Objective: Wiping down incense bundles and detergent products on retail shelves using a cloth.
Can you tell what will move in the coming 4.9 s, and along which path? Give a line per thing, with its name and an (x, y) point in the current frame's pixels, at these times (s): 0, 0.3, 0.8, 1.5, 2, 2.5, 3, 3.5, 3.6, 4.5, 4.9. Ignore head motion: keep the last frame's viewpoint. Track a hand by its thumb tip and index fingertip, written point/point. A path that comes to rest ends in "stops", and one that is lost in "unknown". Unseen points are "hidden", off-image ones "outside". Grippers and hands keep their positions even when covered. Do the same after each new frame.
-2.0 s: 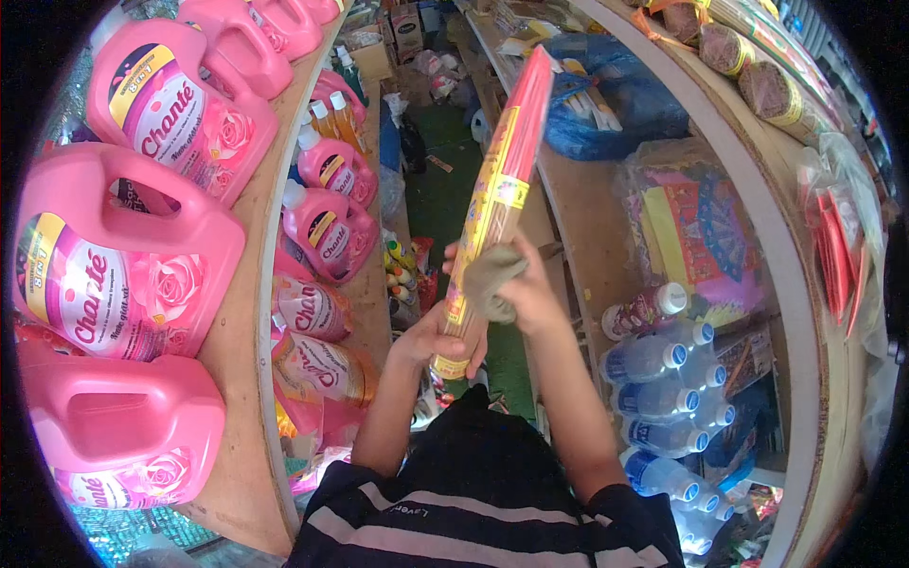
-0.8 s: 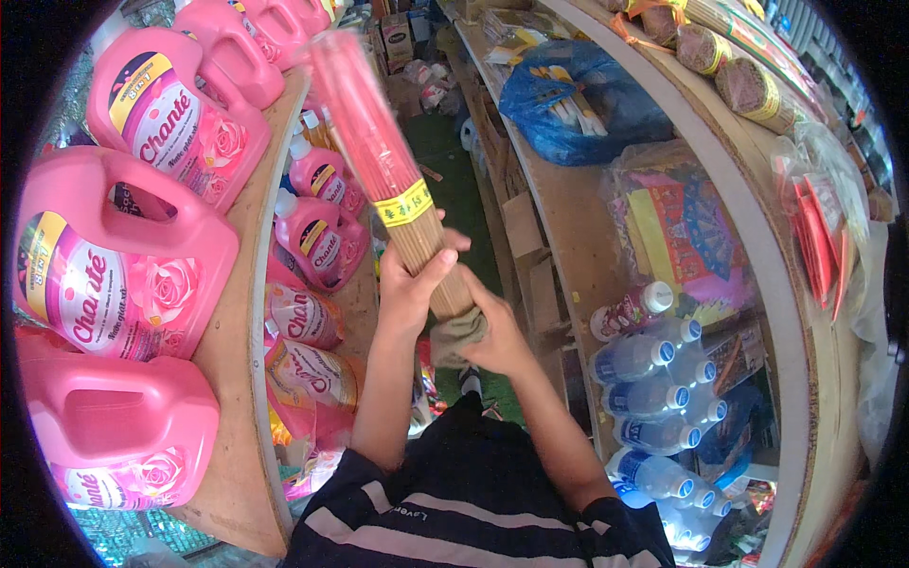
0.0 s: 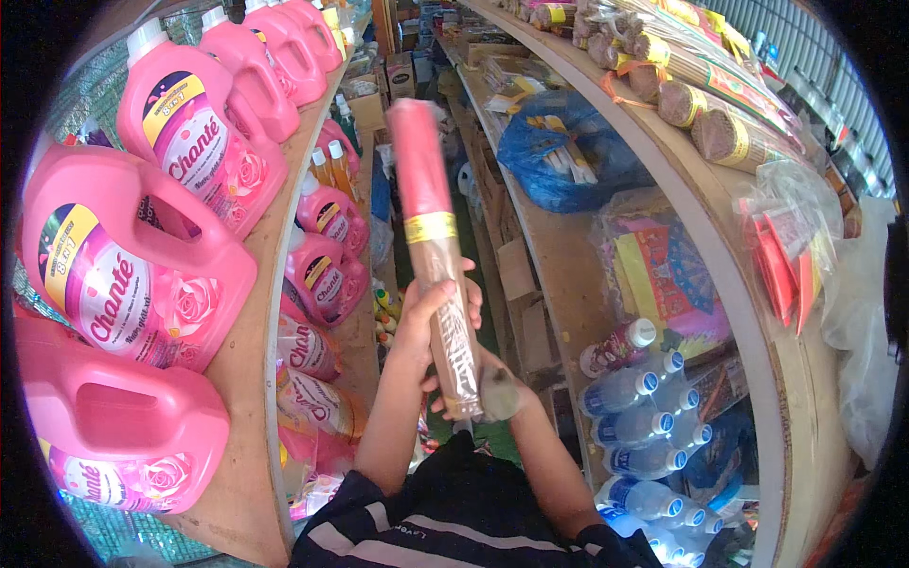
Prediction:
olive green cloth: (498, 393) (520, 338) (525, 366) (517, 396) (530, 395) (549, 368) (548, 347) (531, 349) (531, 346) (540, 332) (546, 333)
incense bundle with yellow label: (435, 256) (492, 256) (413, 265) (538, 198) (634, 135) (741, 173) (785, 177) (785, 177) (787, 174) (782, 181) (782, 181)
incense bundle with colorful label: (743, 142) (743, 142) (743, 142) (743, 142) (743, 142) (743, 142) (743, 142) (743, 142) (743, 142) (763, 157) (658, 134)
left hand: (448, 283)/(469, 263) (512, 320)/(509, 290) (471, 298)/(461, 274) (541, 356)/(524, 285) (530, 291)/(502, 187) (685, 198)/(704, 129) (767, 173)/(769, 153) (734, 226)/(770, 188) (738, 227)/(777, 193) (730, 166)/(722, 112) (612, 134)/(567, 73)
right hand: (474, 374)/(440, 354) (504, 313)/(498, 297) (537, 337)/(501, 340) (502, 392)/(507, 329) (506, 403)/(510, 323) (527, 375)/(533, 305) (533, 344)/(548, 297) (519, 342)/(535, 295) (517, 337)/(531, 293) (524, 328)/(535, 294) (530, 327)/(532, 299)

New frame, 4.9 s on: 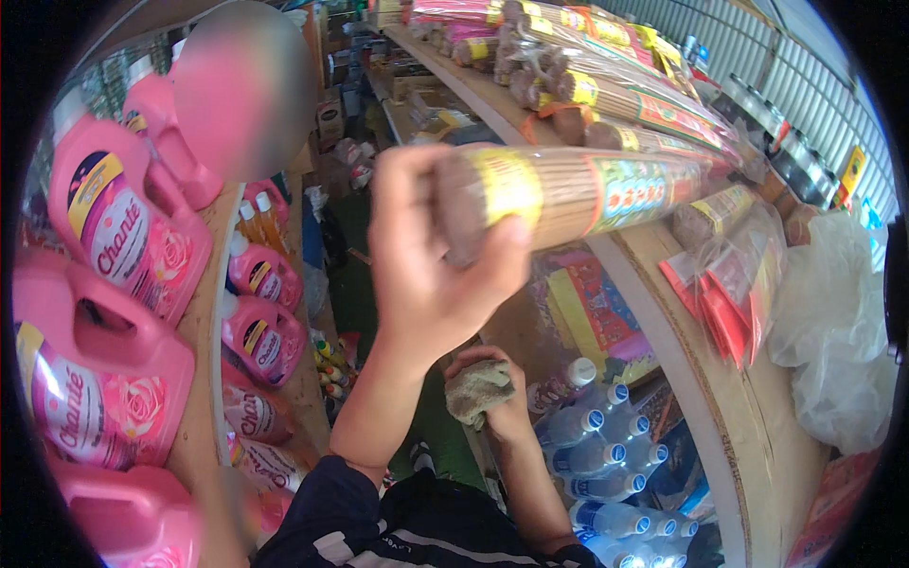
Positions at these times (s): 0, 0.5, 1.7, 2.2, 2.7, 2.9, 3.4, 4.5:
olive green cloth: (479, 390) (465, 377) (387, 301) (395, 335) (422, 371) (423, 351) (432, 315) (383, 371)
incense bundle with colorful label: (575, 192) (439, 302) (390, 321) (400, 331) (385, 378) (402, 351) (407, 369) (371, 339)
left hand: (517, 223)/(467, 147) (283, 437)/(273, 382) (423, 440)/(392, 394) (425, 448)/(407, 410) (378, 497)/(429, 468) (406, 476)/(417, 423) (427, 450)/(398, 399) (375, 386)/(380, 359)
right hand: (461, 387)/(461, 359) (477, 293)/(430, 253) (380, 301)/(427, 223) (384, 335)/(429, 262) (397, 360)/(366, 342) (407, 352)/(402, 328) (418, 304)/(422, 242) (382, 370)/(394, 319)

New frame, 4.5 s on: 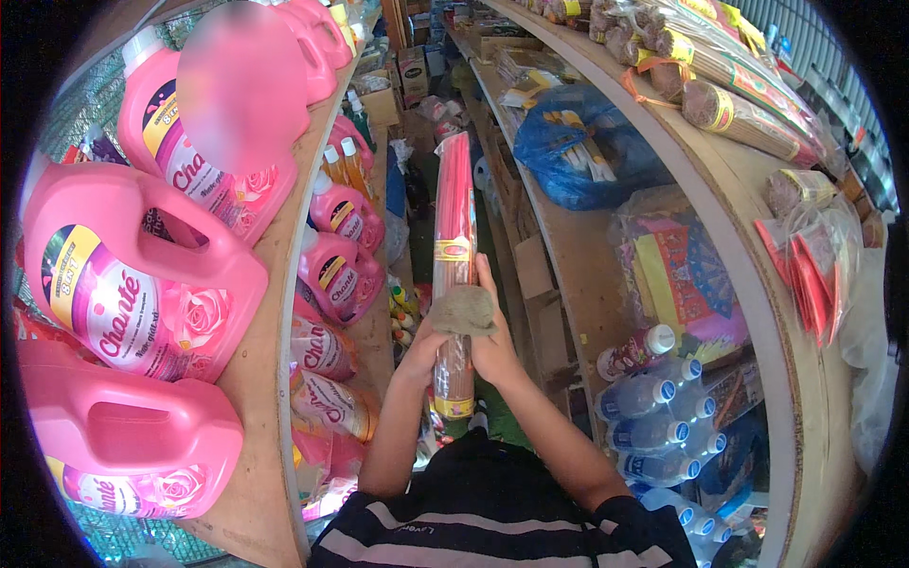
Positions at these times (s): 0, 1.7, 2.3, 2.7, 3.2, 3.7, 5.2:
olive green cloth: (463, 311) (527, 368) (600, 352) (569, 343) (614, 305) (627, 317) (630, 327)
incense bundle with colorful label: (454, 277) (539, 219) (656, 229) (646, 221) (673, 156) (748, 153) (767, 165)
incense bundle with colorful label: (746, 124) (746, 124) (746, 124) (746, 124) (746, 124) (746, 124) (706, 97)
left hand: (451, 327)/(459, 301) (525, 311)/(524, 253) (526, 408)/(507, 281) (453, 340)/(478, 218) (438, 130)/(512, 98) (710, 176)/(686, 101) (686, 131)/(669, 65)
right hand: (462, 310)/(481, 259) (488, 403)/(487, 326) (533, 372)/(549, 303) (511, 378)/(510, 325) (601, 304)/(576, 248) (600, 313)/(592, 276) (602, 325)/(602, 292)

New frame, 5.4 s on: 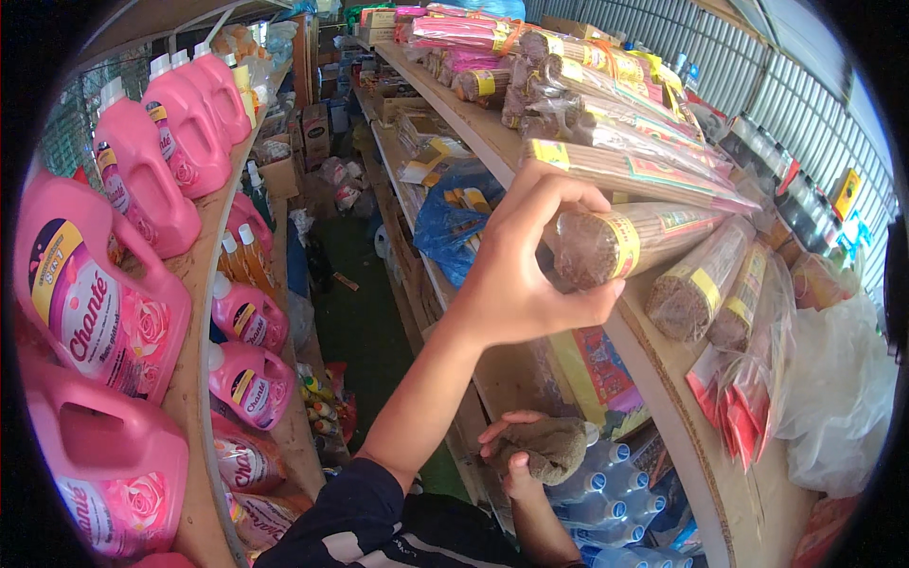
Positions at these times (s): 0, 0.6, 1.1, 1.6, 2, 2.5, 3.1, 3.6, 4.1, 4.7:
olive green cloth: (544, 447) (545, 451) (542, 459) (541, 465) (530, 449) (477, 421) (480, 428) (429, 306) (464, 313) (430, 369)
incense bundle with colorful label: (635, 239) (657, 249) (646, 245) (550, 282) (362, 279) (303, 333) (365, 374) (417, 410) (420, 388) (395, 378)
left hand: (599, 269)/(593, 195) (656, 274)/(605, 171) (626, 266)/(591, 197) (358, 225)/(333, 164) (59, 335)/(71, 258) (120, 274)/(157, 233) (321, 310)/(364, 301) (432, 378)/(415, 341) (426, 422)/(406, 350) (420, 406)/(397, 342)
right hand: (514, 460)/(508, 413) (518, 461)/(509, 418) (517, 466)/(511, 422) (511, 478)/(502, 431) (507, 461)/(487, 416) (511, 389)/(453, 378) (480, 475)/(446, 405) (430, 323)/(425, 274) (466, 295)/(451, 283) (423, 372)/(439, 331)

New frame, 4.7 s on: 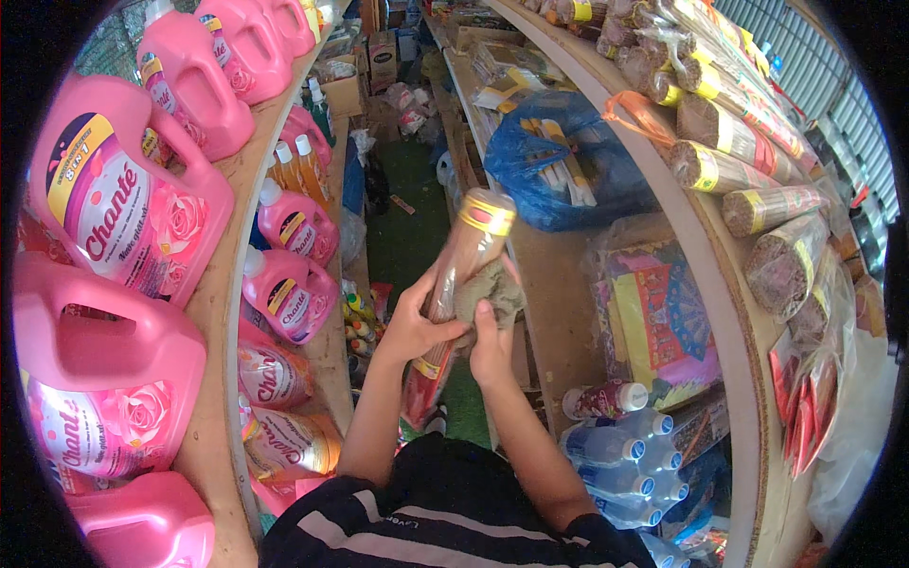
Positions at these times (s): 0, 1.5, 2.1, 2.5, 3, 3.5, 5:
olive green cloth: (490, 294) (480, 295) (505, 343) (498, 347) (483, 359) hidden (575, 345)
incense bundle with colorful label: (454, 295) (453, 257) (377, 266) (388, 269) (386, 271) (441, 216) (681, 139)
left hand: (472, 333)/(458, 261) (438, 259)/(442, 219) (334, 230)/(336, 183) (348, 249)/(325, 215) (365, 247)/(358, 185) (471, 248)/(438, 210) (577, 325)/(567, 149)
right hand: (483, 295)/(505, 255) (446, 310)/(466, 261) (470, 358)/(483, 334) (547, 322)/(511, 300) (494, 330)/(468, 331) (507, 327)/(476, 334) (498, 323)/(545, 283)

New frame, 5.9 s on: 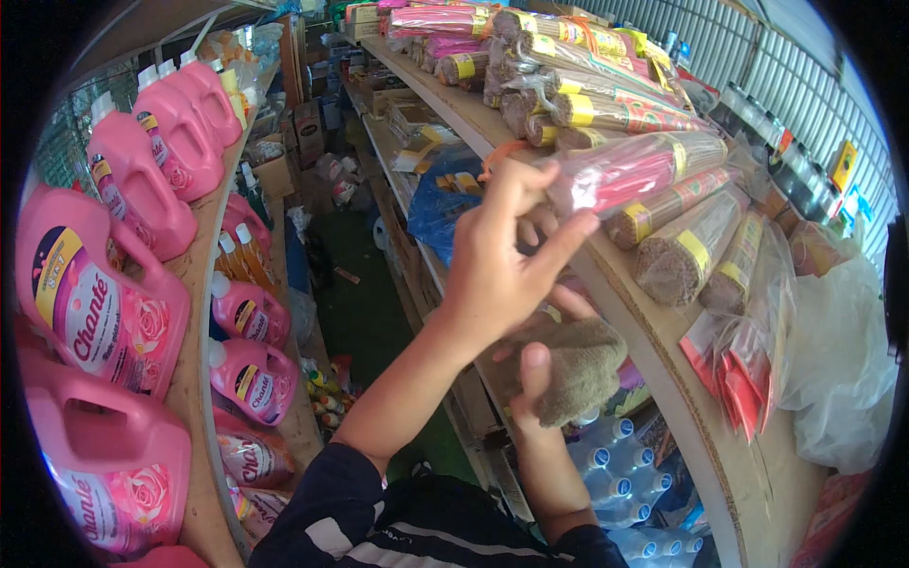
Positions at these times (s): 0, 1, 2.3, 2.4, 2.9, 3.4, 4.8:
olive green cloth: (571, 369) (340, 320) (167, 555) (169, 564) outside hidden outside
left hand: (586, 222)/(545, 178) (307, 378)/(300, 374) outside outside unknown
right hand: (530, 347)/(563, 283) (358, 315)/(307, 290) (150, 567)/(130, 536) outside/(138, 553) unknown

